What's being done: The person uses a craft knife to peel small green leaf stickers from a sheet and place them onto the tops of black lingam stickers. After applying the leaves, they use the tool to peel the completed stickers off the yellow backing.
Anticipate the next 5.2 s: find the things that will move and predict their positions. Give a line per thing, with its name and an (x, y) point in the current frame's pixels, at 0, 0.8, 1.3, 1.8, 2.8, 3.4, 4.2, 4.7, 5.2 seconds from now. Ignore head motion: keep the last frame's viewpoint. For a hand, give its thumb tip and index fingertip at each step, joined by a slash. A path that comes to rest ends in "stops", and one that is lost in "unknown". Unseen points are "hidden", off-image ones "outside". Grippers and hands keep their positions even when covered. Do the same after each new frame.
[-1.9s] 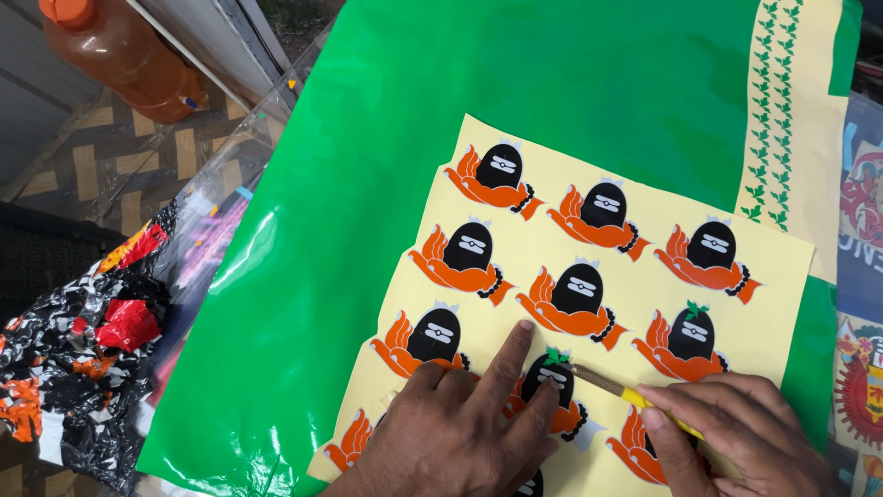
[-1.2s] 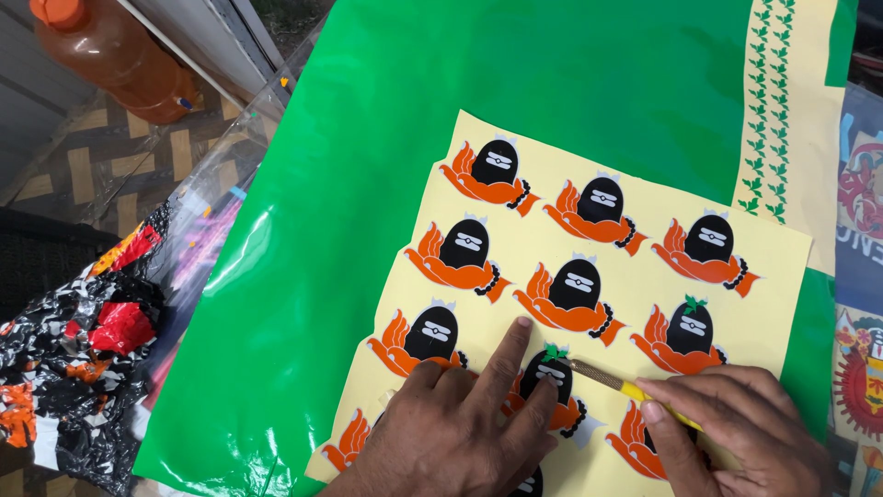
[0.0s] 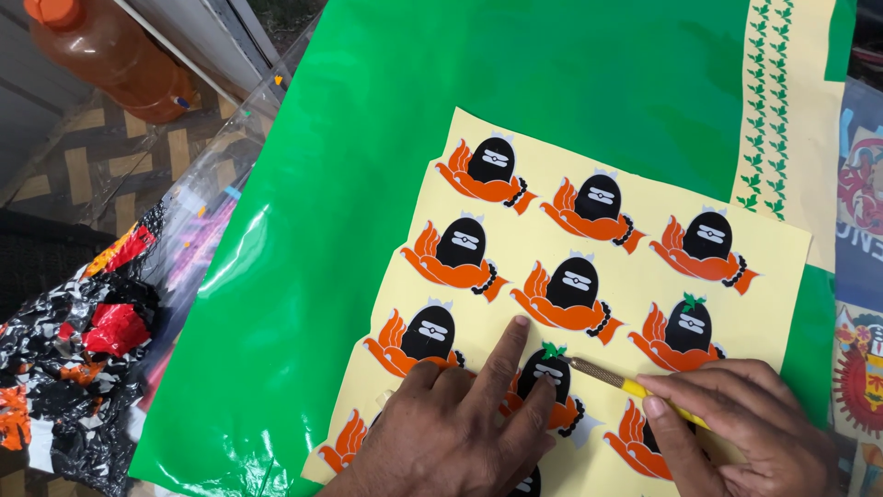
left hand: (541, 440)/(533, 376) (520, 438)/(512, 416) (520, 437)/(509, 421) (519, 434)/(509, 417) (533, 445)/(500, 420) (526, 441)/(504, 431) (527, 450)/(514, 428) (534, 440)/(498, 428) (537, 442)/(500, 428)

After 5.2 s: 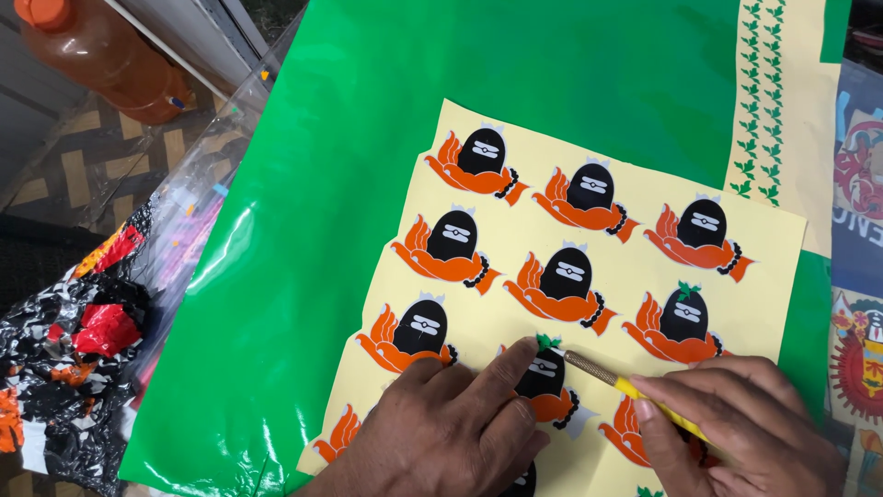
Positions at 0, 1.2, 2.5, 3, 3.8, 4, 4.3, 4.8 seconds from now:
left hand: (530, 436)/(493, 423) (518, 442)/(501, 429) (530, 434)/(508, 405) (529, 432)/(511, 402) (530, 437)/(516, 397) (527, 436)/(502, 402) (525, 439)/(494, 411) (530, 437)/(495, 420)

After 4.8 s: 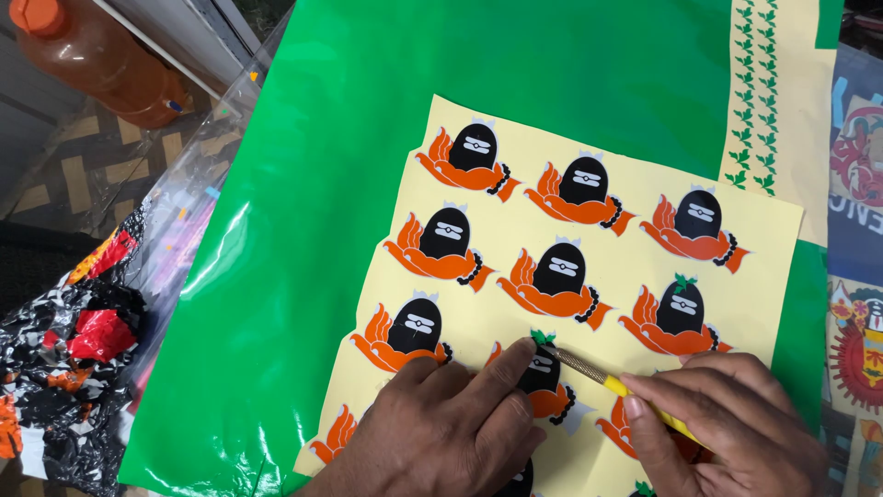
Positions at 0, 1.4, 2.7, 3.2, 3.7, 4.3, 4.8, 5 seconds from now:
yellow craft knife: (617, 387) (654, 382) (642, 387) (612, 401) (611, 394) (608, 390) (612, 387) (614, 382)
left hand: (528, 435)/(492, 418) (540, 417)/(530, 374) (522, 380)/(534, 301) (532, 379)/(540, 312) (527, 377)/(538, 316) (531, 380)/(544, 319) (528, 379)/(541, 328) (527, 380)/(541, 328)
right hand: (630, 387)/(638, 370) (672, 387)/(677, 367) (651, 407)/(652, 369) (619, 408)/(629, 382) (622, 404)/(632, 381) (621, 401)/(628, 381) (624, 401)/(630, 378) (627, 403)/(636, 376)

